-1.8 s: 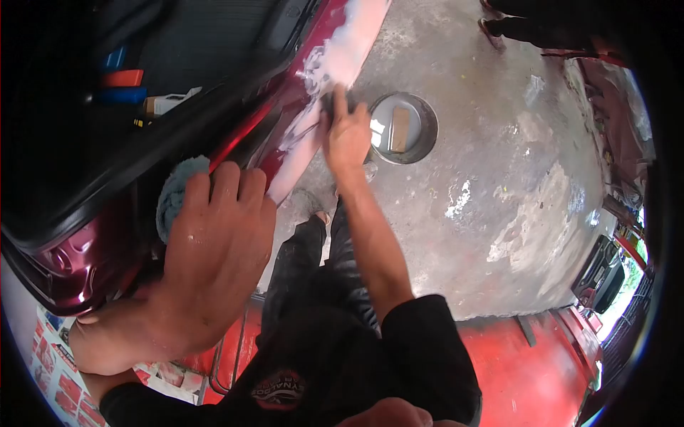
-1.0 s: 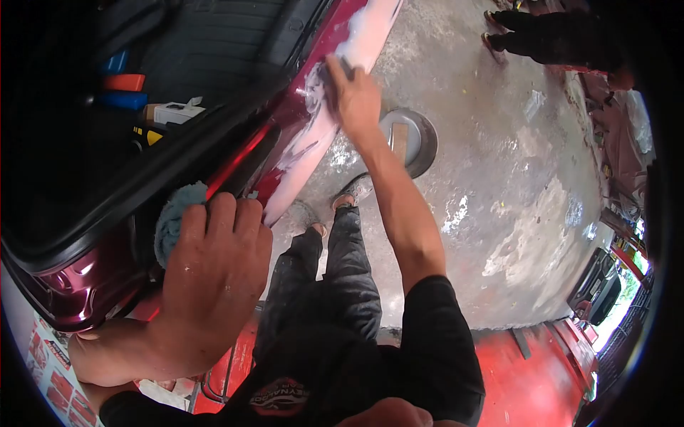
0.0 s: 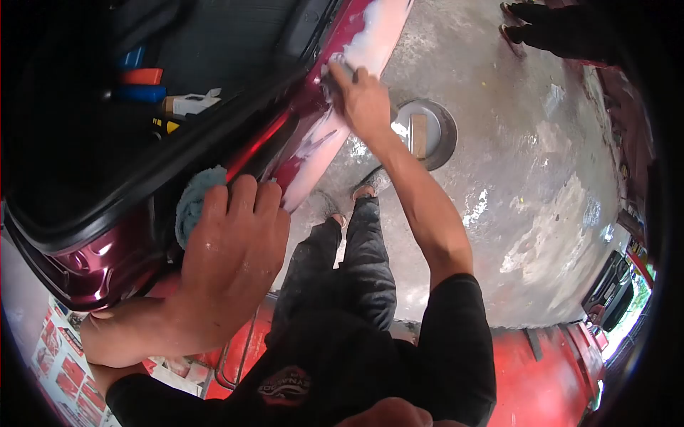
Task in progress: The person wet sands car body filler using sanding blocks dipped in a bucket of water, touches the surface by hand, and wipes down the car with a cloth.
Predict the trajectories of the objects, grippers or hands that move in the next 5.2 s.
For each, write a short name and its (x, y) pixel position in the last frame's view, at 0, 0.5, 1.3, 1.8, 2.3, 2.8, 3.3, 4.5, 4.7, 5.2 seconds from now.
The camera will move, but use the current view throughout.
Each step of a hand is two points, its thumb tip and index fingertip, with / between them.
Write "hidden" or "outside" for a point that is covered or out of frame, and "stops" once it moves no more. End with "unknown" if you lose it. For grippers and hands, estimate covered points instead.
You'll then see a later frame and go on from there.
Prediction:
dark sanding block: (338, 81) (339, 72) (357, 131) (349, 64) (343, 79) (343, 80) (341, 87) (353, 75) (356, 47) (361, 34)
blue-green cloth: (200, 204) (199, 204) (203, 203) (207, 206) (218, 213) (213, 211) (213, 216) (206, 210) stops
right hand: (342, 92)/(331, 65) (344, 85)/(329, 59) (369, 143)/(334, 97) (348, 79)/(340, 59) (345, 96)/(336, 66) (338, 92)/(332, 62) (334, 103)/(332, 72) (345, 86)/(340, 57) (351, 57)/(344, 29) (357, 46)/(354, 18)

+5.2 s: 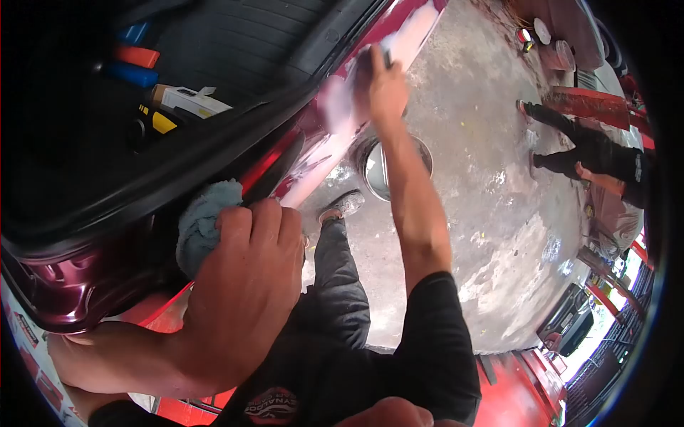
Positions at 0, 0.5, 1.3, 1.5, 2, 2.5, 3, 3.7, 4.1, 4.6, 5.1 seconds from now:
dark sanding block: (374, 64) (345, 110) (354, 89) (351, 99) (350, 106) (345, 89) (341, 94) (362, 82) (354, 92) (402, 42) (440, 248)
blue-green cloth: (207, 225) (209, 233) (203, 227) (202, 228) (202, 226) (203, 226) (203, 226) (203, 223) (205, 222) (250, 182) (349, 111)
left hand: (260, 263)/(256, 252) (258, 269)/(255, 256) (261, 265)/(261, 251) (260, 268)/(261, 256) (262, 263)/(262, 253) (261, 264)/(262, 253) (264, 269)/(263, 261) (263, 266)/(262, 259) (263, 264)/(263, 258) (278, 220)/(302, 197) (363, 124)/(370, 106)
right hand: (367, 75)/(372, 47) (339, 126)/(334, 94) (354, 103)/(341, 80) (348, 112)/(336, 90) (350, 122)/(336, 100) (347, 103)/(332, 81) (340, 114)/(324, 91) (362, 96)/(350, 74) (353, 102)/(347, 79) (394, 44)/(415, 31) (436, 242)/(448, 228)

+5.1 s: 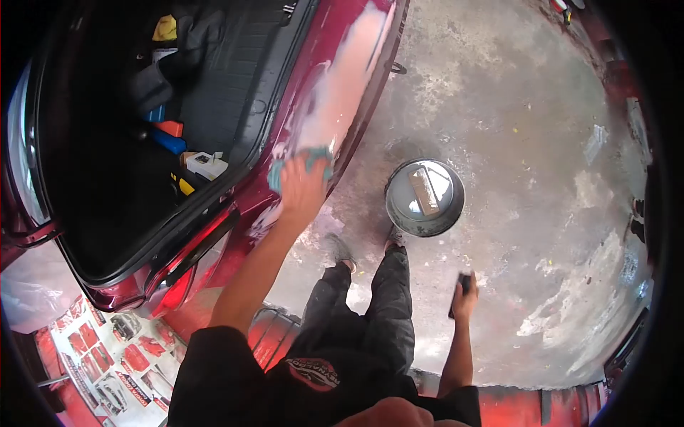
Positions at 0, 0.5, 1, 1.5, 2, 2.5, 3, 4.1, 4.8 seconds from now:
dark sanding block: (461, 292) (445, 314) (450, 306) (326, 288) (345, 305) (355, 305) (362, 302) (408, 277) (376, 282)
blue-green cloth: (301, 169) (339, 25) (286, 203) (311, 272) (325, 290) (337, 287) (345, 286) (392, 258) (365, 257)
left hand: (323, 177)/(323, 158) (361, 32)/(360, 14) (297, 219)/(302, 204) (314, 292)/(306, 269) (321, 212)/(308, 177) (294, 242)/(292, 208) (345, 189)/(330, 146) (343, 167)/(329, 127) (349, 218)/(340, 171)
right hand: (458, 285)/(474, 269) (445, 306)/(462, 299) (448, 297)/(463, 289) (327, 263)/(314, 255) (340, 281)/(323, 265) (351, 279)/(340, 264) (358, 278)/(346, 263) (415, 248)/(396, 231) (386, 251)/(376, 232)

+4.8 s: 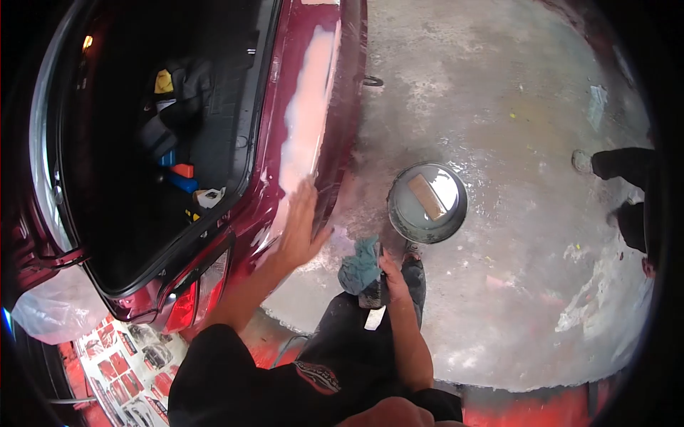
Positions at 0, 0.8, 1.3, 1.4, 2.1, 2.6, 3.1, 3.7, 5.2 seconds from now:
dark sanding block: (374, 291) (312, 171) (318, 167) (313, 172) (324, 125) (320, 155) (319, 156) (319, 154) (339, 14)
blue-green cloth: (360, 268) (282, 100) (282, 95) stops
left hand: (331, 230)/(314, 187) (291, 108)/(292, 85) (283, 106)/(285, 78) (287, 107)/(288, 79) (285, 106)/(286, 82) (288, 105)/(288, 81) (291, 105)/(290, 81) (287, 103)/(288, 82) (286, 109)/(287, 80)
right hand: (379, 259)/(370, 243) (304, 186)/(318, 160) (308, 177)/(327, 150) (308, 181)/(321, 156) (312, 138)/(331, 107) (308, 167)/(328, 140) (307, 165)/(327, 139) (308, 167)/(329, 140) (333, 28)/outside

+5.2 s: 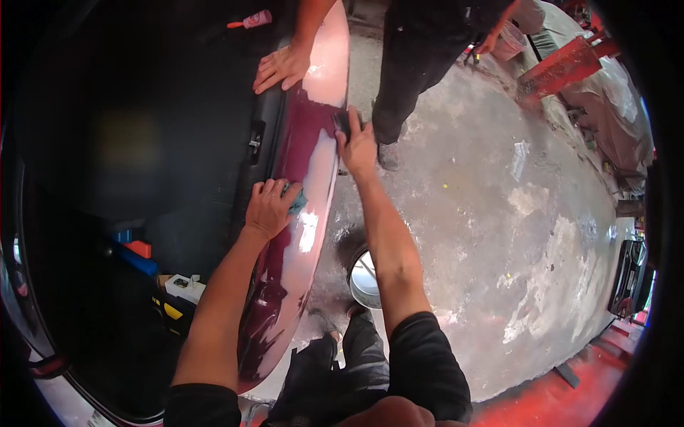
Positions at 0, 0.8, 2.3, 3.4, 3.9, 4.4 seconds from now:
dark sanding block: (347, 122) (322, 264) (324, 247) (341, 144) (349, 122) (326, 225)
right hand: (339, 135)/(353, 108) (316, 273)/(325, 251) (322, 260)/(324, 233) (335, 159)/(343, 133) (342, 134)/(351, 108) (320, 237)/(326, 211)

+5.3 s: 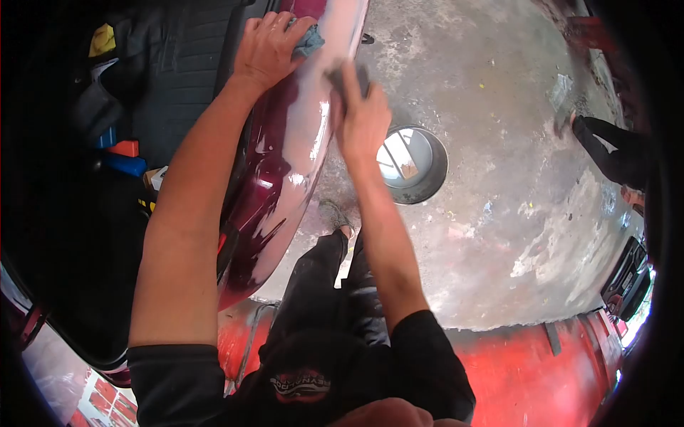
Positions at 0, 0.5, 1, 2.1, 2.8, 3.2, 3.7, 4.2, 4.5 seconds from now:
dark sanding block: (347, 81) (372, 12) outside (385, 189) (420, 182) (410, 161) (396, 167) (378, 175) (368, 140)
blue-green cloth: (303, 38) (305, 40) (304, 42) (319, 128) (322, 172) (393, 171) (395, 161) (399, 144) (333, 48)
left hand: (302, 49)/(314, 21) (299, 54)/(314, 21) (296, 59)/(313, 22) (327, 139)/(325, 108) (316, 187)/(332, 162) (390, 180)/(393, 164) (377, 167)/(374, 164) (401, 151)/(402, 132) (328, 65)/(336, 35)
right hand: (337, 102)/(340, 68) (362, 22)/outside (366, 6)/outside (373, 202)/(388, 176) (413, 183)/(429, 173) (407, 157)/(415, 159) (374, 170)/(380, 160) (387, 167)/(385, 161) (360, 141)/(380, 117)

